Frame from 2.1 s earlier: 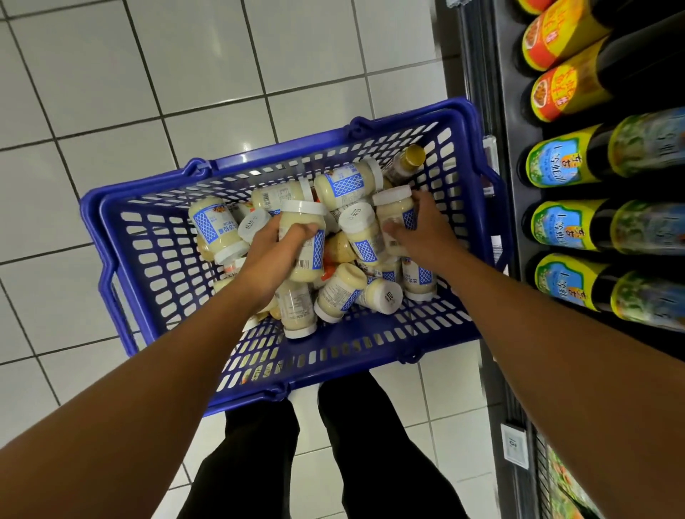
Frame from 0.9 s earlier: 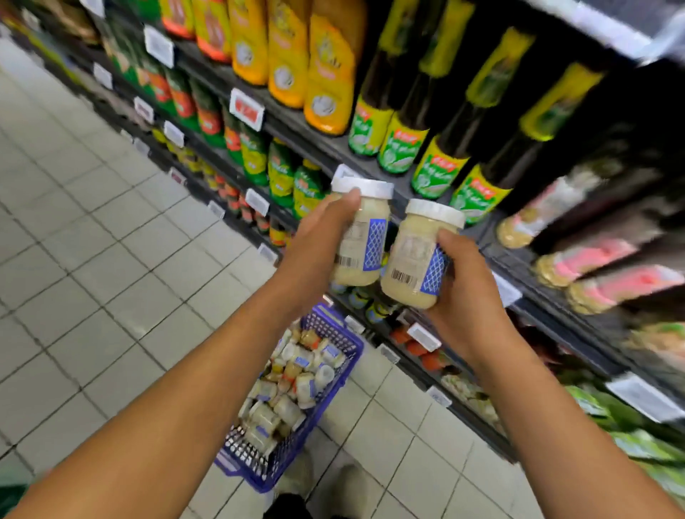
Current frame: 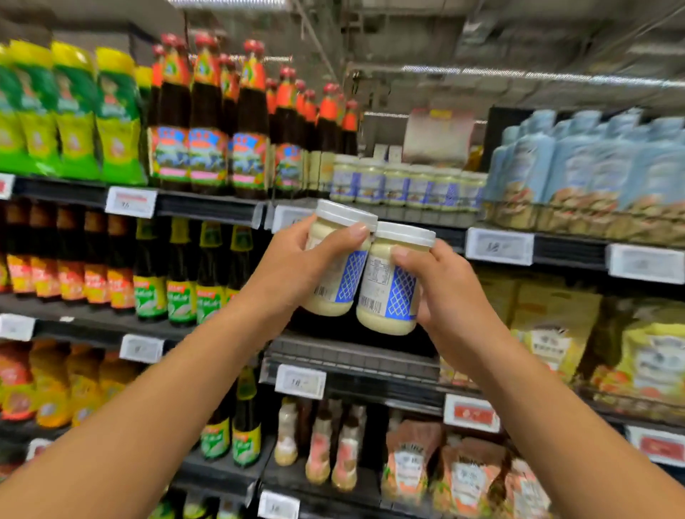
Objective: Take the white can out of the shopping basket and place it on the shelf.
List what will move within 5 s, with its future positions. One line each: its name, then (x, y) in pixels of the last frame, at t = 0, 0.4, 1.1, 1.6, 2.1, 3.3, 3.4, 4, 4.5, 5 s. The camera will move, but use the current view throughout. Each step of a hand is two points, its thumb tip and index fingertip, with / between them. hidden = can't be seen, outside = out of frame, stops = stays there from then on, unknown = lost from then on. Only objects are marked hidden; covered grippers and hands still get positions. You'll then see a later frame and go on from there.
white jar with blue label: (336, 260) (369, 168) (338, 134) (348, 179) (346, 177) (390, 186) stops
white jar with blue label: (393, 279) (428, 179) (379, 138) (378, 180) (377, 181) (416, 189) stops
left hand: (362, 235)/(364, 234) (397, 128)/(399, 148) (367, 115)/(366, 118) (355, 166)/(357, 167) (366, 163)/(358, 153) (394, 177)/(401, 158) (396, 177)/(404, 159) (399, 177)/(404, 159) (396, 171)/(402, 153) (373, 166)/(375, 148)
right hand: (388, 255)/(384, 249) (419, 149)/(413, 153) (368, 118)/(384, 129) (365, 164)/(389, 171) (377, 160)/(375, 148) (413, 186)/(420, 166) (417, 186)/(425, 168) (417, 187)/(424, 171) (407, 178)/(413, 157) (368, 165)/(373, 145)

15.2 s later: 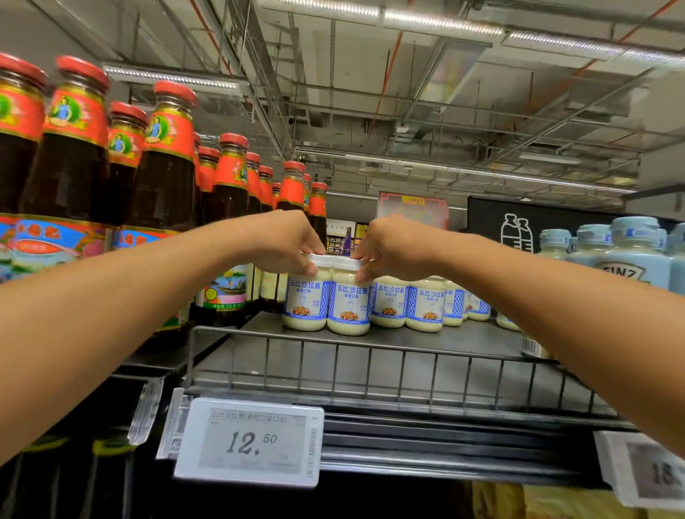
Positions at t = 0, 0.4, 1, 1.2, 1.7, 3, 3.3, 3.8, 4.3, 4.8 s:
left hand: (317, 270)/(324, 251) (319, 270)/(326, 252) (325, 254)/(327, 228) (325, 244)/(327, 224) (325, 307)/(333, 272) unknown
right hand: (352, 278)/(351, 257) (351, 277)/(353, 255) (363, 264)/(369, 240) (370, 267)/(374, 251) (365, 316)/(366, 309) unknown

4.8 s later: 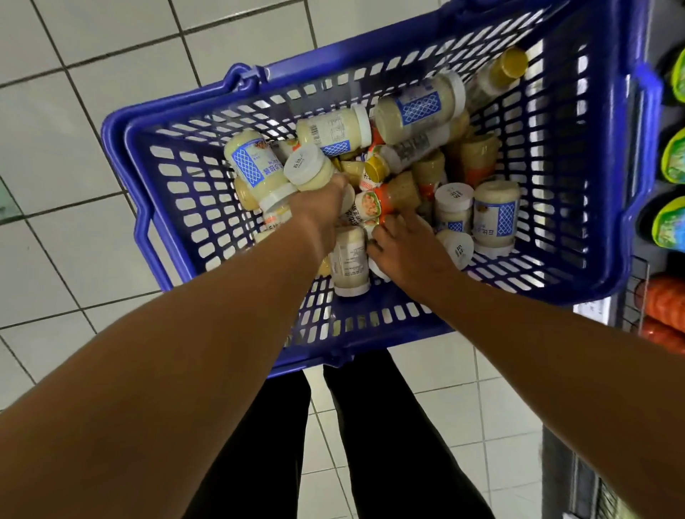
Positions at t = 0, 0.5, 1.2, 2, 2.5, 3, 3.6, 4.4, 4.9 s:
white jar with blue label: (318, 178) (324, 197) hidden hidden hidden hidden hidden hidden hidden
white jar with blue label: (394, 248) (393, 243) outside hidden hidden hidden hidden hidden hidden
left hand: (348, 174)/(335, 188) (346, 213)/(320, 199) unknown
right hand: (392, 253)/(380, 242) (385, 270)/(381, 223) unknown

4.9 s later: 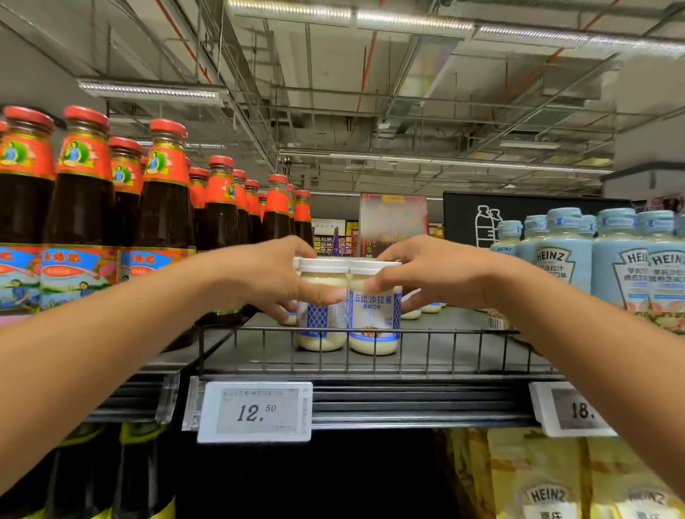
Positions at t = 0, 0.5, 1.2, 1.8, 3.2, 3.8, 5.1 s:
white jar with blue label: (322, 304) (324, 305) (353, 304) (374, 296) (373, 297) hidden hidden
white jar with blue label: (375, 307) (374, 307) (401, 306) (414, 297) (412, 297) hidden hidden
left hand: (346, 300)/(329, 267) (338, 295)/(328, 264) (360, 295)/(355, 264) (379, 293)/(375, 263) (384, 265)/(376, 246) (328, 292)/(312, 275) unknown
right hand: (362, 289)/(368, 288) (375, 280)/(370, 270) (401, 284)/(395, 275) (419, 282)/(409, 267) (383, 268)/(389, 259) (319, 298)/(324, 294) unknown

